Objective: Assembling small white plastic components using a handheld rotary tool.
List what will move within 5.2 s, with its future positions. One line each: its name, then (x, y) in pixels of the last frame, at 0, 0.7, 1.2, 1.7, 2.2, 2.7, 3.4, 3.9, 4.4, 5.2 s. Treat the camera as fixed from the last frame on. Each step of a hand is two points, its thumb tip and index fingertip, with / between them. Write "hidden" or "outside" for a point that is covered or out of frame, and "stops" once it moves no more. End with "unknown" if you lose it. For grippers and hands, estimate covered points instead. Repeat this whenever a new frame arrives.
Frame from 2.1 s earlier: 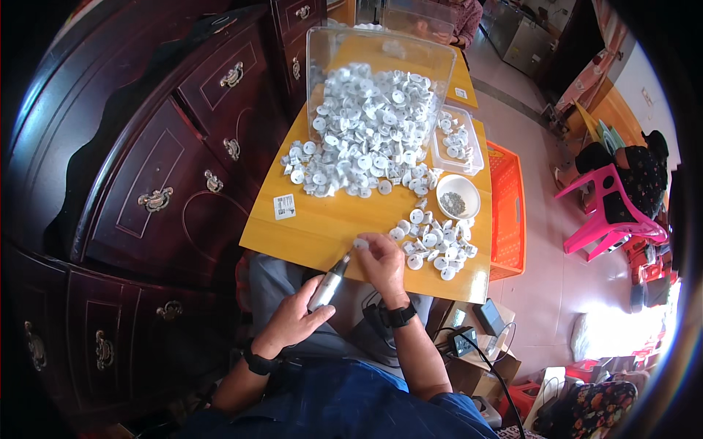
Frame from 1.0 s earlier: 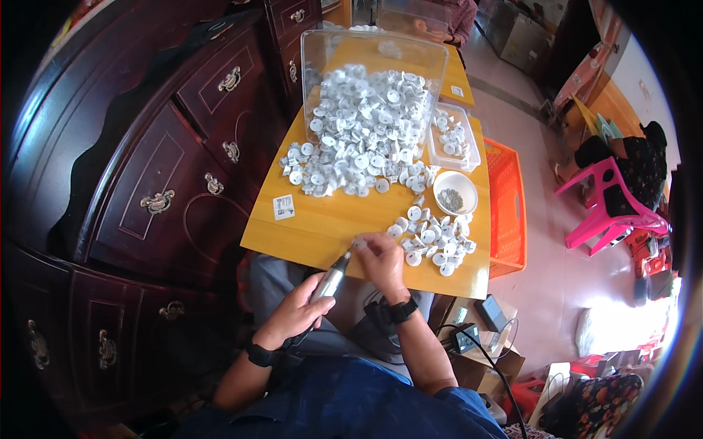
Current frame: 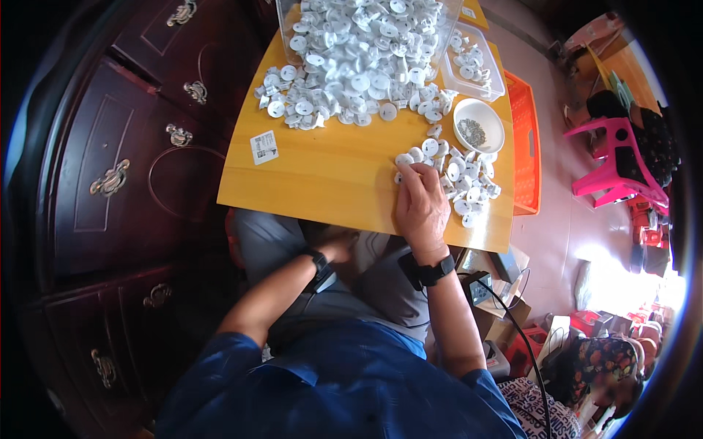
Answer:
silver handheld rotary tool: hidden hidden hidden (307, 284) (316, 287) (314, 293) (317, 290) (314, 283) (315, 266) (307, 260)
left hand: (349, 247)/(361, 230) (353, 243)/(368, 228) (337, 245)/(350, 227) (290, 316)/(296, 273) (292, 341)/(301, 274) (303, 339)/(308, 281) (317, 325)/(310, 280) (318, 317)/(311, 272) (324, 302)/(317, 261) (316, 298)/(310, 258)
right hand: (407, 185)/(402, 167) (407, 188)/(401, 166) (401, 183)/(396, 163) (427, 181)/(426, 163) (392, 225)/(370, 215) (371, 229)/(363, 229) (356, 233)/(349, 235) (349, 222)/(343, 224) (357, 203)/(344, 193) (390, 117)/(394, 112)

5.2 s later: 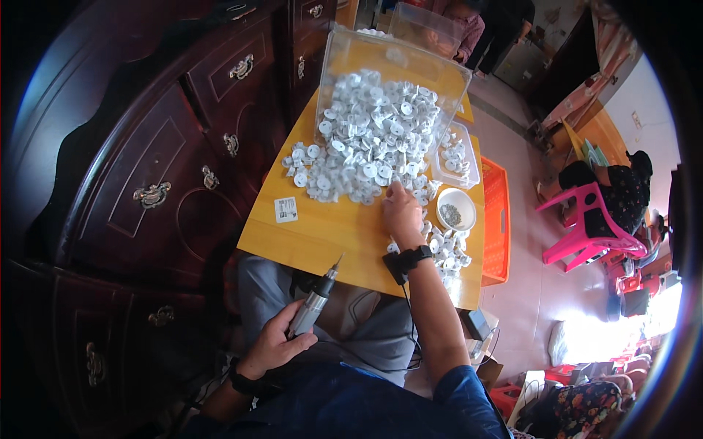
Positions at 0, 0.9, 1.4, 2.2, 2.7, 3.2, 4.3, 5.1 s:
silver handheld rotary tool: (312, 306) (332, 305) (332, 303) (331, 302) (330, 302) (330, 299) (328, 226) (340, 225)
small round white plastic component: (390, 192) (369, 257) (367, 258) (366, 260) (365, 260) (365, 262) hidden hidden
left hand: (317, 338)/(313, 305) (331, 326)/(328, 302) (333, 324)/(328, 299) (332, 323)/(327, 300) (330, 322)/(328, 300) (328, 318)/(329, 300) (322, 248)/(326, 213) (349, 262)/(350, 221)
right hand: (386, 199)/(389, 195) (363, 258)/(364, 249) (359, 261)/(361, 251) (359, 262)/(361, 253) (358, 262)/(359, 255) (358, 262)/(358, 256) (418, 266)/(417, 257) (492, 199)/(492, 197)

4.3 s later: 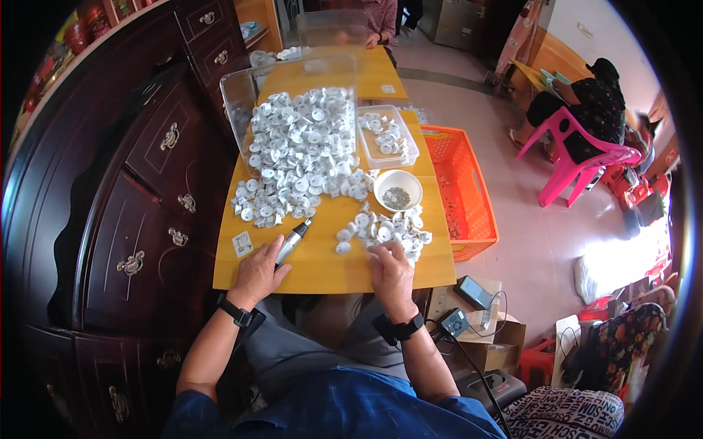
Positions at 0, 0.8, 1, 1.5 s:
left hand: (287, 268)/(279, 236) (311, 274)/(298, 236) (346, 289)/(333, 247) (382, 277)/(370, 220)
right hand: (376, 258)/(372, 251) (439, 167)/(441, 164) (421, 148)/(431, 149) (408, 152)/(415, 155)

